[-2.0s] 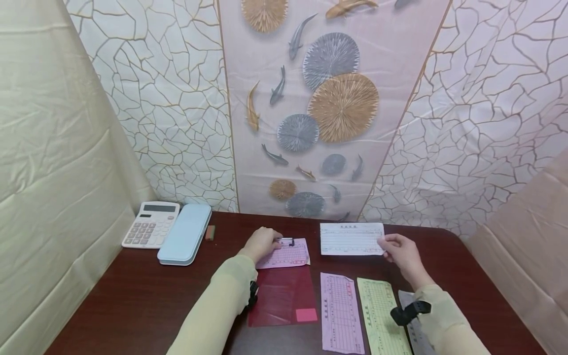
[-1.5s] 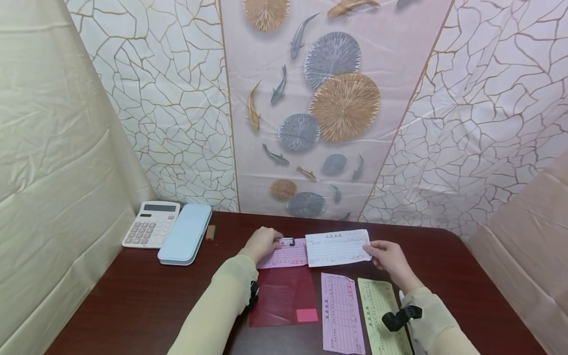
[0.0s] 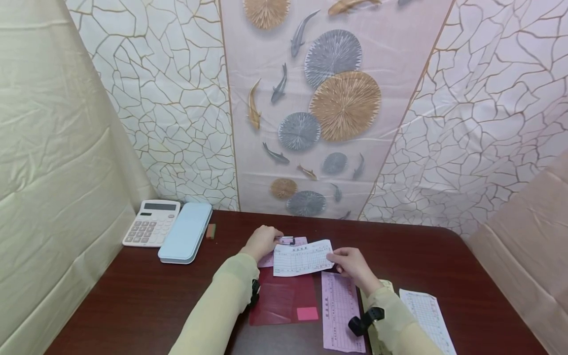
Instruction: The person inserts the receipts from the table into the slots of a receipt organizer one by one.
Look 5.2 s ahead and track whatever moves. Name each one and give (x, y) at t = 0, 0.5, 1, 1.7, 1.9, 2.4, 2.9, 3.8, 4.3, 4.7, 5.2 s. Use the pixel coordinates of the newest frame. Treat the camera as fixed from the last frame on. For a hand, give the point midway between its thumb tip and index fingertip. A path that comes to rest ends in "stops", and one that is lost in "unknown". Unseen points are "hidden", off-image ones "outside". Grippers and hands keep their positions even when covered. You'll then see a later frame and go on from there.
white receipt: (304, 258) (304, 264) (295, 263) (287, 262) (286, 263) (286, 259) (283, 263) (285, 257) (283, 258) (284, 257) (285, 254)
right hand: (333, 256) (334, 259) (325, 258) (316, 257) (315, 257) (315, 253) (312, 257) (314, 253) stops

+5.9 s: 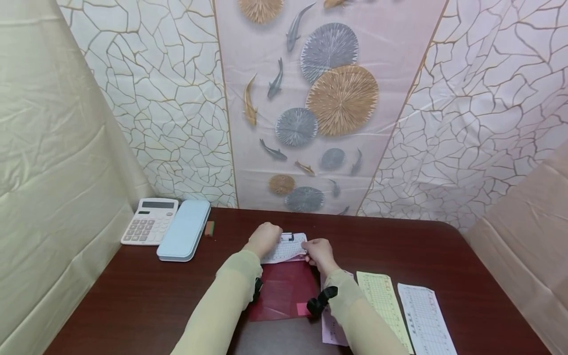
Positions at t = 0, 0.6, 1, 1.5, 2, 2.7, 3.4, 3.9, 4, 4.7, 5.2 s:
pink receipt: (332, 329) (332, 329) (332, 329) (332, 329) (332, 329) (347, 312) (349, 309) (338, 308) (339, 308) (339, 297) (320, 273)
right hand: (307, 244) (309, 249) (317, 250) (328, 257) (337, 266) (343, 268) (342, 271) (345, 268) (348, 267) (360, 262) (352, 254)

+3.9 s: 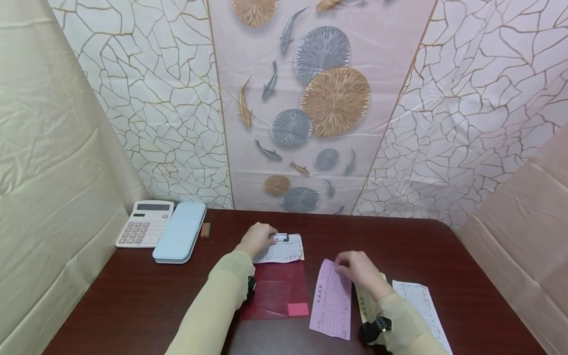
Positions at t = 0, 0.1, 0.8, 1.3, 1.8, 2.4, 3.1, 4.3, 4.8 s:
pink receipt: (332, 299) (333, 298) (333, 287) (317, 267) (302, 261) (282, 257) (279, 254) stops
right hand: (341, 266) (343, 265) (355, 260) (347, 253) (334, 252) (312, 250) (305, 252) (303, 249) (302, 247)

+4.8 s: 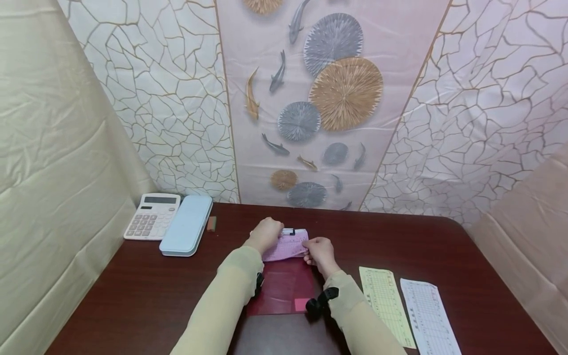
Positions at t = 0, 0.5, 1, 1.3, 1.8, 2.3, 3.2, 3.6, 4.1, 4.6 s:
right hand: (308, 243) (309, 242) (310, 247) (314, 251) (323, 251) (334, 254) (365, 264) (374, 266) (379, 270) (380, 271)

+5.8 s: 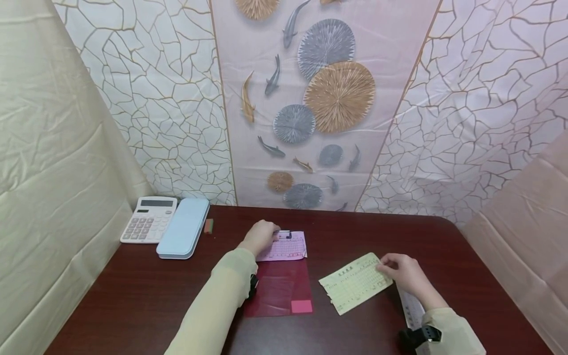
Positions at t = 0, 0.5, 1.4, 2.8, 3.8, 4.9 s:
yellow receipt: (357, 283) (352, 276) (328, 267) (291, 259) (286, 254) (282, 250)
right hand: (382, 266) (379, 264) (357, 258) (323, 252) (316, 249) (306, 248)

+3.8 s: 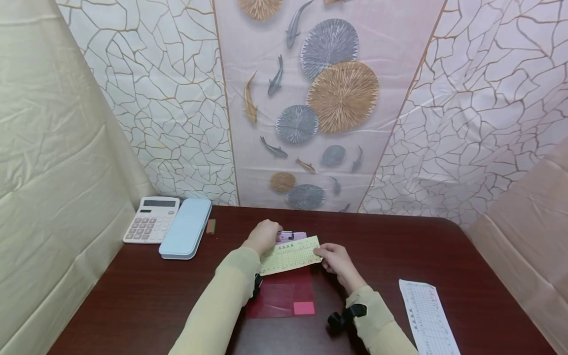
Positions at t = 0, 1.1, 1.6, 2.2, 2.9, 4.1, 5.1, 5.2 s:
right hand: (319, 250) (309, 249) (309, 250) (311, 247) (306, 243) (306, 243) (326, 242) (330, 243)

